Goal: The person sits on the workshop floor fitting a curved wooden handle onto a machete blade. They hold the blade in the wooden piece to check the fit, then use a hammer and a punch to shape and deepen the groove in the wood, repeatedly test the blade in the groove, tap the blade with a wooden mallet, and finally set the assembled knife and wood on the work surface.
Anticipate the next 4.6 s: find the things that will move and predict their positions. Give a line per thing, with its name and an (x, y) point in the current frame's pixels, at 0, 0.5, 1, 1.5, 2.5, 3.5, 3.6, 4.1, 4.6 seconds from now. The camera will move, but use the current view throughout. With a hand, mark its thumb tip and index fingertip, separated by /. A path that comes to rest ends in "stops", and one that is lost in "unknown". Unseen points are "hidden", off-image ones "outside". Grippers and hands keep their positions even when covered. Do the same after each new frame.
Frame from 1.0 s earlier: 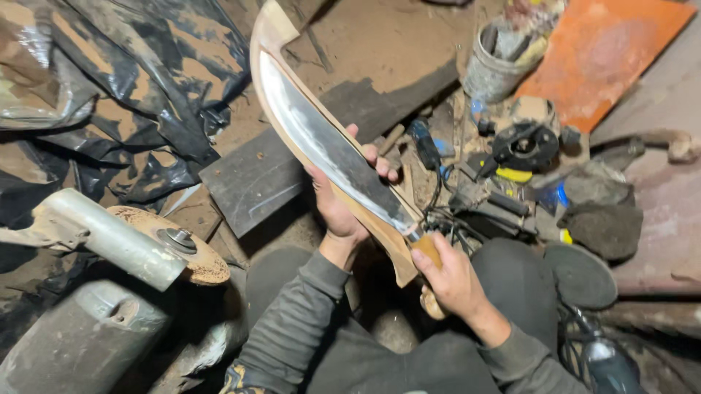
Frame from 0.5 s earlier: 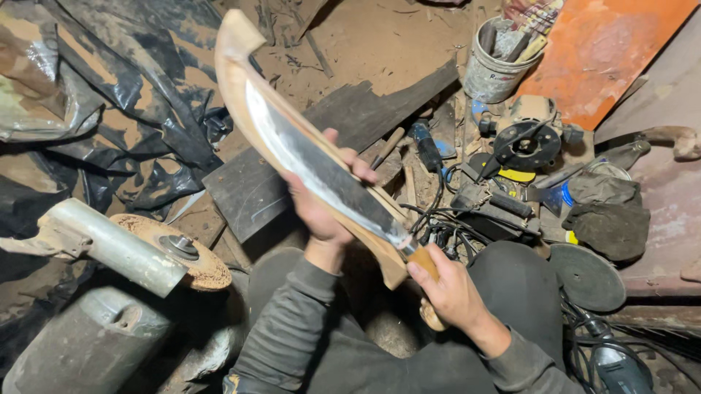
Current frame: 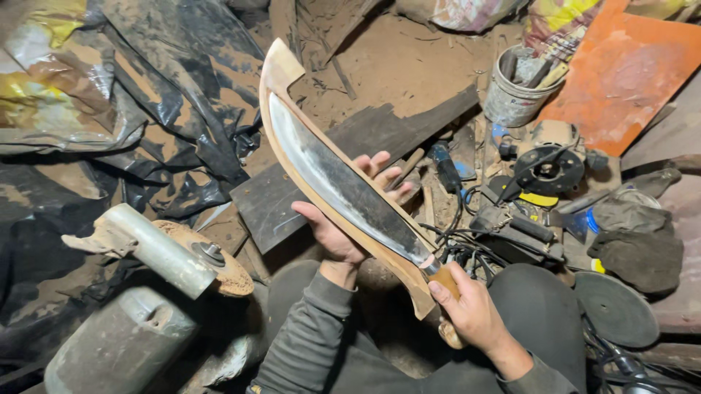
machete with wooden handle: (370, 210) (366, 220) (366, 219) (366, 218) (362, 222) (360, 215) stops
curved grooved wooden piece: (334, 202) (323, 216) (325, 218) (327, 212) (338, 179) (326, 218) (327, 218) (326, 212) (324, 209)
left hand: (295, 207)/(366, 159) (305, 202)/(338, 167) (308, 203)/(345, 171) (301, 201)/(345, 169) (330, 175)/(332, 165) (305, 184)/(325, 146) (306, 185)/(325, 147) (302, 186)/(324, 146) (306, 190)/(325, 146)
right hand: (432, 285)/(436, 277) (427, 287)/(436, 285) (429, 285)/(435, 278) (427, 286)/(435, 283) (476, 272)/(461, 267) (426, 303)/(424, 274) (426, 303)/(424, 273) (426, 308)/(423, 279) (424, 303)/(424, 272)

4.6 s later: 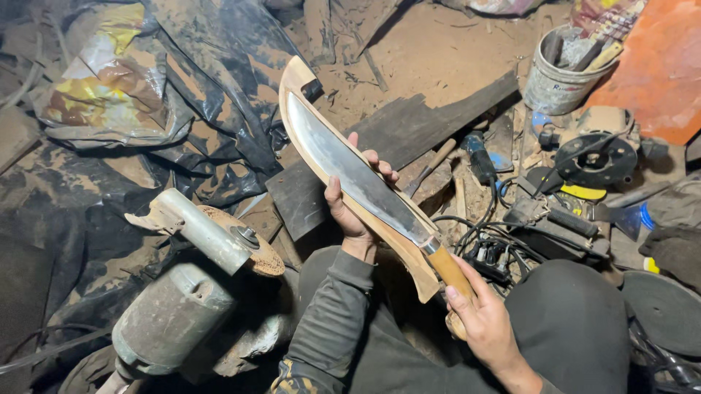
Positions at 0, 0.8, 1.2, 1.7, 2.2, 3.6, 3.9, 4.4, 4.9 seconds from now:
machete with wooden handle: (386, 201) (415, 202) (690, 197) (677, 220) (635, 227) hidden (588, 211) stops
curved grooved wooden piece: (350, 197) (352, 162) (336, 185) (328, 210) (383, 271) (387, 352) (412, 315) (418, 180) (425, 177)
wood-handled chisel: (428, 169) (428, 169) (428, 169) (428, 169) (428, 169) (475, 249) (553, 272) (530, 220) (427, 226)
left hand: (333, 178)/(353, 137) (354, 175)/(370, 146) (307, 173)/(310, 150) (272, 211)/(288, 182) (305, 288)/(326, 289) (311, 285)/(335, 296) (335, 218)/(354, 231) (357, 182)/(366, 182) (419, 243)/(423, 205)
right hand: (449, 292)/(451, 262) (504, 302)/(475, 275) outside (654, 272)/(678, 271) (607, 275)/(639, 272) (469, 225)/(476, 224) (582, 281)/(567, 250) (549, 248)/(548, 219) (437, 242)/(438, 230)

